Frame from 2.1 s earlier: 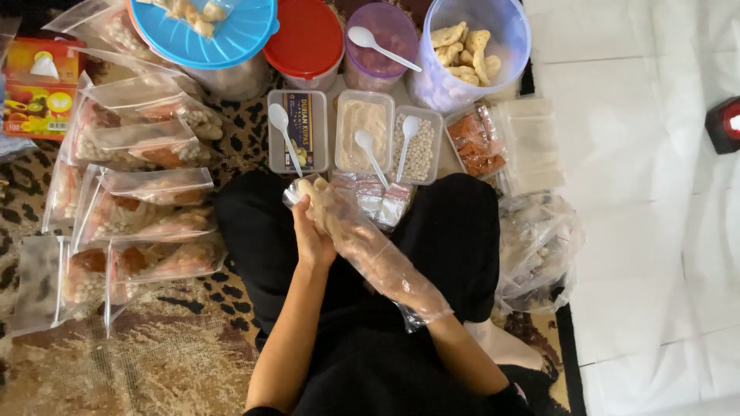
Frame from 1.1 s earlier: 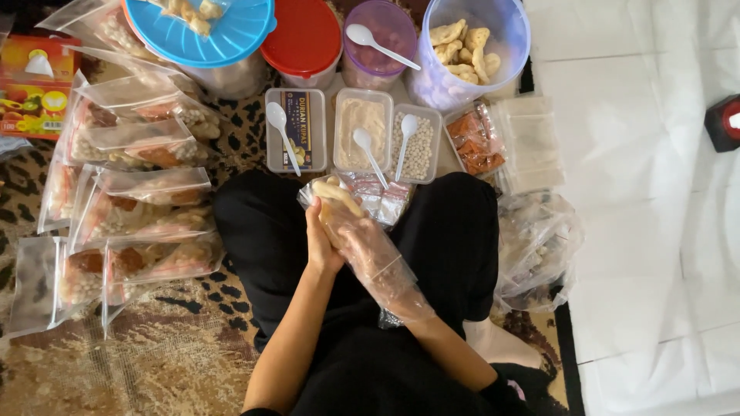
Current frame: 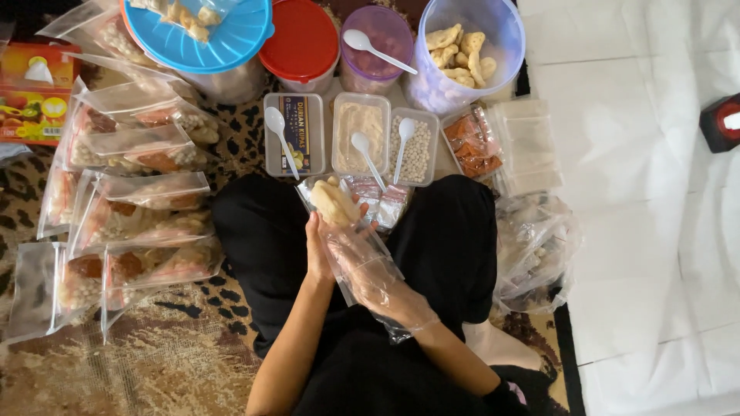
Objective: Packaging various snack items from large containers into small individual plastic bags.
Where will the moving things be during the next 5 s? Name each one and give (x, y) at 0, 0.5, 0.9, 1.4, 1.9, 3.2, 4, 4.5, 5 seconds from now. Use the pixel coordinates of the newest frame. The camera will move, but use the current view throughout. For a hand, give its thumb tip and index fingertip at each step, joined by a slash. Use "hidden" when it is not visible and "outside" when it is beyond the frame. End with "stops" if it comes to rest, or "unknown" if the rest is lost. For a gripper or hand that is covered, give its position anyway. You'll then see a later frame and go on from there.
clear zip bag being filled with snacks: (347, 231) (327, 228) (277, 193) (282, 175) (280, 179) (279, 172) (284, 169) (283, 171) (283, 178)
blue round lid with small snack packets: (198, 21) (198, 21) (198, 21) (191, 6) (347, 14) (470, 32) (469, 36) stops
left hand: (312, 204)/(336, 188) (288, 206)/(319, 183) (224, 167)/(254, 147) (238, 148)/(266, 131) (241, 148)/(266, 130) (247, 140)/(280, 124) (254, 137)/(282, 122) (255, 141)/(283, 124) (251, 150)/(273, 130)
right hand: (338, 268)/(324, 250) (353, 295)/(336, 276) (370, 178)/(367, 173) (252, 27)/(269, 29) (390, 47)/(407, 46) (439, 46)/outside (433, 51)/outside (458, 62)/(504, 32) (447, 70)/(488, 34)

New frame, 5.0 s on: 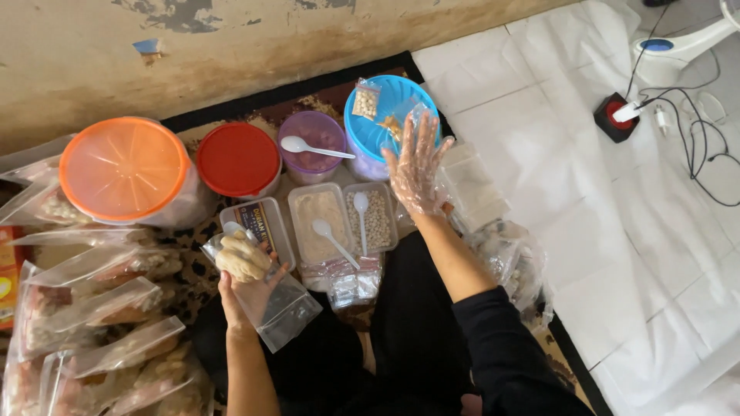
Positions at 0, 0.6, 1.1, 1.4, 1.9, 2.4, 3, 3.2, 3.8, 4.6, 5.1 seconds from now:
clear zip bag being filled with snacks: (260, 287) (258, 282) (244, 302) (231, 296) (234, 275) (234, 269) (237, 272) (230, 275) stops
red round lid: (237, 159) (237, 159) (237, 159) (237, 159) (237, 159) (226, 170) (322, 221) (317, 218) (307, 221) stops
white plastic spoon: (235, 232) (235, 232) (235, 232) (235, 232) hidden hidden hidden hidden (246, 238) (247, 167) (258, 176)
left hand: (222, 272)/(238, 244) (210, 273)/(235, 247) (191, 294)/(227, 258) (194, 297)/(222, 261) (200, 284)/(217, 252) (201, 279)/(219, 246) (203, 280)/(221, 245) (188, 289)/(210, 248) (188, 289)/(215, 247) (192, 283)/(210, 248) (195, 281)/(213, 245)
right hand: (381, 150)/(406, 117) (317, 292)/(313, 275) (263, 343)/(257, 331) (245, 348)/(232, 336) (255, 217)/(238, 203) (241, 191)/(231, 183) (331, 246)/(331, 242) (320, 263)/(319, 242) (255, 243)/(240, 234) (253, 169)/(241, 167) (257, 174)/(247, 176)

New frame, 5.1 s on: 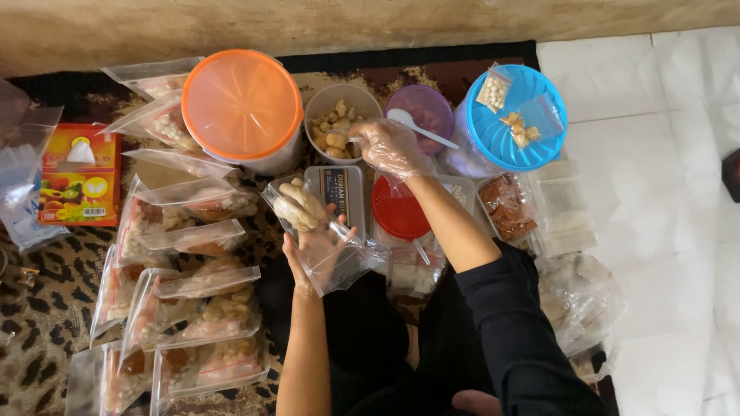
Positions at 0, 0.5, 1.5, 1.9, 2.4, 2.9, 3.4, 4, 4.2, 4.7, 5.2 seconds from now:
white plastic spoon: (353, 140) (341, 142) (359, 268) (365, 266) (355, 135) (346, 142) (345, 149) (387, 221) (377, 263) (389, 254) (441, 205)
small round fried snack: hidden hidden (346, 272) (318, 231) stops
small round fried snack: hidden hidden hidden hidden hidden hidden (331, 148) (372, 226) (361, 268) (300, 231) (301, 229)
right hand: (362, 140)/(351, 140) (359, 143)/(346, 142) (379, 259)/(372, 256) (384, 252)/(375, 247) (366, 131)/(368, 139) (362, 138)/(361, 143) (358, 146)/(356, 146) (396, 219)/(395, 218) (391, 255)/(391, 258) (408, 258)/(412, 253) (424, 210)/(438, 215)

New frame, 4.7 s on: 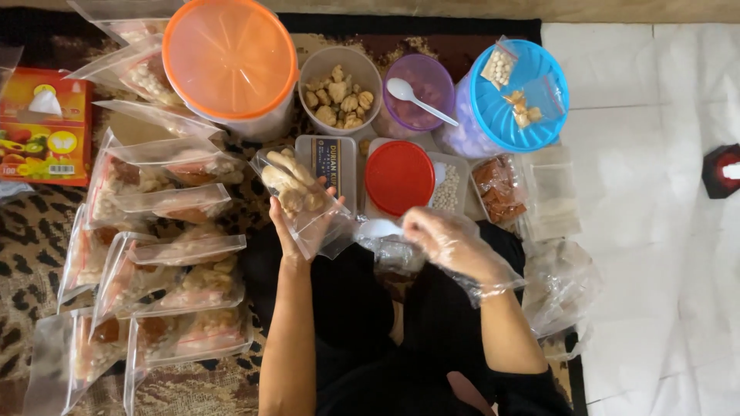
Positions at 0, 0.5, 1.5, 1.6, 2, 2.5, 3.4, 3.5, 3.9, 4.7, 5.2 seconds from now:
clear zip bag being filled with snacks: (303, 200) (304, 199) (306, 197) (305, 196) (308, 198) (309, 198) (320, 203) (319, 208) (362, 267) (402, 321) (403, 321)
red round lid: (400, 178) (400, 173) (347, 87) stops
white plastic spoon: (385, 229) (437, 182) (371, 111) (366, 110) (358, 111) (361, 104) (344, 71) stops
left hand: (269, 194)/(304, 176) (271, 195)/(306, 176) (272, 194)/(307, 174) (273, 194)/(307, 174) (274, 193)/(308, 174) (276, 193)/(309, 175) (288, 197)/(322, 192) (290, 201)/(320, 201) (340, 265)/(378, 248) (341, 283)/(380, 256) (336, 282)/(391, 250)
right hand: (405, 234)/(408, 229) (422, 186)/(434, 193) (357, 117)/(353, 130) (352, 114)/(347, 133) (354, 117)/(349, 131) (362, 131)/(371, 106) (383, 276)/(378, 269) (379, 303)/(372, 285) (361, 329)/(369, 313) (405, 378)/(402, 360) (410, 373)/(408, 362)

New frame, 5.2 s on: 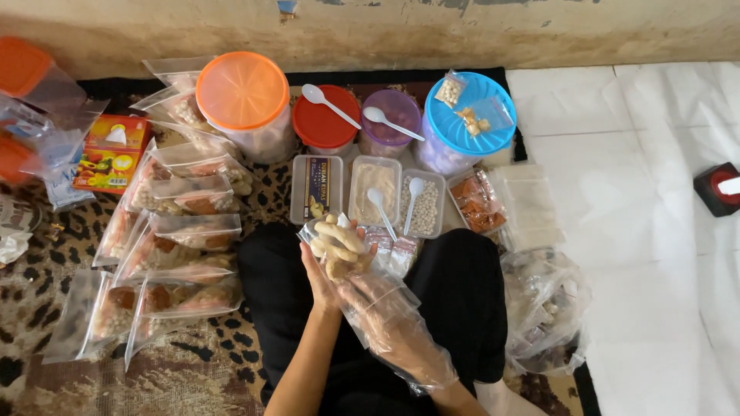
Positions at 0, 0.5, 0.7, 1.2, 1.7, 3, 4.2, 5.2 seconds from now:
clear zip bag being filled with snacks: (353, 272) (334, 251) (298, 223) (305, 220) (308, 220) (304, 216) (309, 214) (300, 216)
orange translucent round lid: (242, 91) (242, 91) (242, 91) (242, 91) (238, 89) (370, 182) stops
large pale puffed cracker: hidden hidden hidden hidden hidden hidden (256, 105) (289, 209)
left hand: (301, 242)/(351, 223) (280, 222)/(317, 210) (254, 210)/(292, 193) (256, 198)/(294, 183) (259, 197)/(295, 182) (251, 201)/(289, 181) (257, 196)/(287, 180) (247, 199)/(279, 182)
right hand: (354, 311)/(342, 286) (351, 290)/(338, 271) (355, 243)/(353, 237) (285, 103)/(262, 91) (285, 94)/(271, 98) (369, 214)/(372, 199) (261, 113)/(265, 99) (314, 227)/(302, 216)

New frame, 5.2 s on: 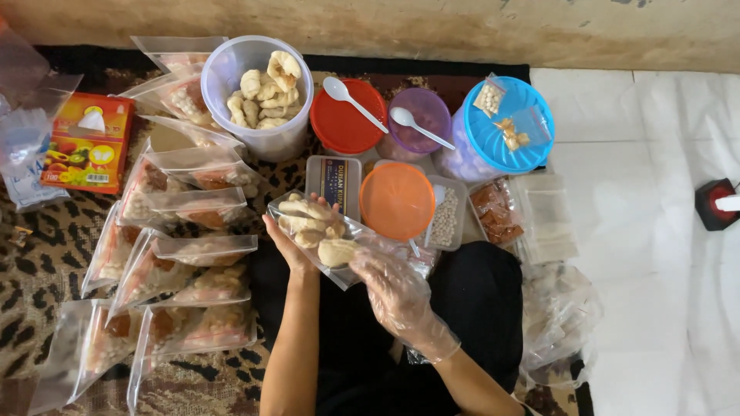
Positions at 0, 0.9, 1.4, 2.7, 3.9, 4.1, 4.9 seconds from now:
large pale puffed cracker: (336, 252) (332, 244) (331, 236) (358, 238) (331, 245) (330, 247) (327, 236)
left hand: (265, 216)/(300, 195) (269, 214)/(306, 190) (279, 213)/(312, 188) (282, 209)/(307, 188) (278, 214)/(308, 190) (283, 215)/(310, 192) (287, 218)/(318, 192)
right hand: (366, 275)/(352, 261) (356, 278)/(337, 264) (354, 262)/(315, 254) (364, 281)/(362, 259) (336, 286)/(328, 267) (332, 292)/(324, 272) (326, 271)/(311, 242)

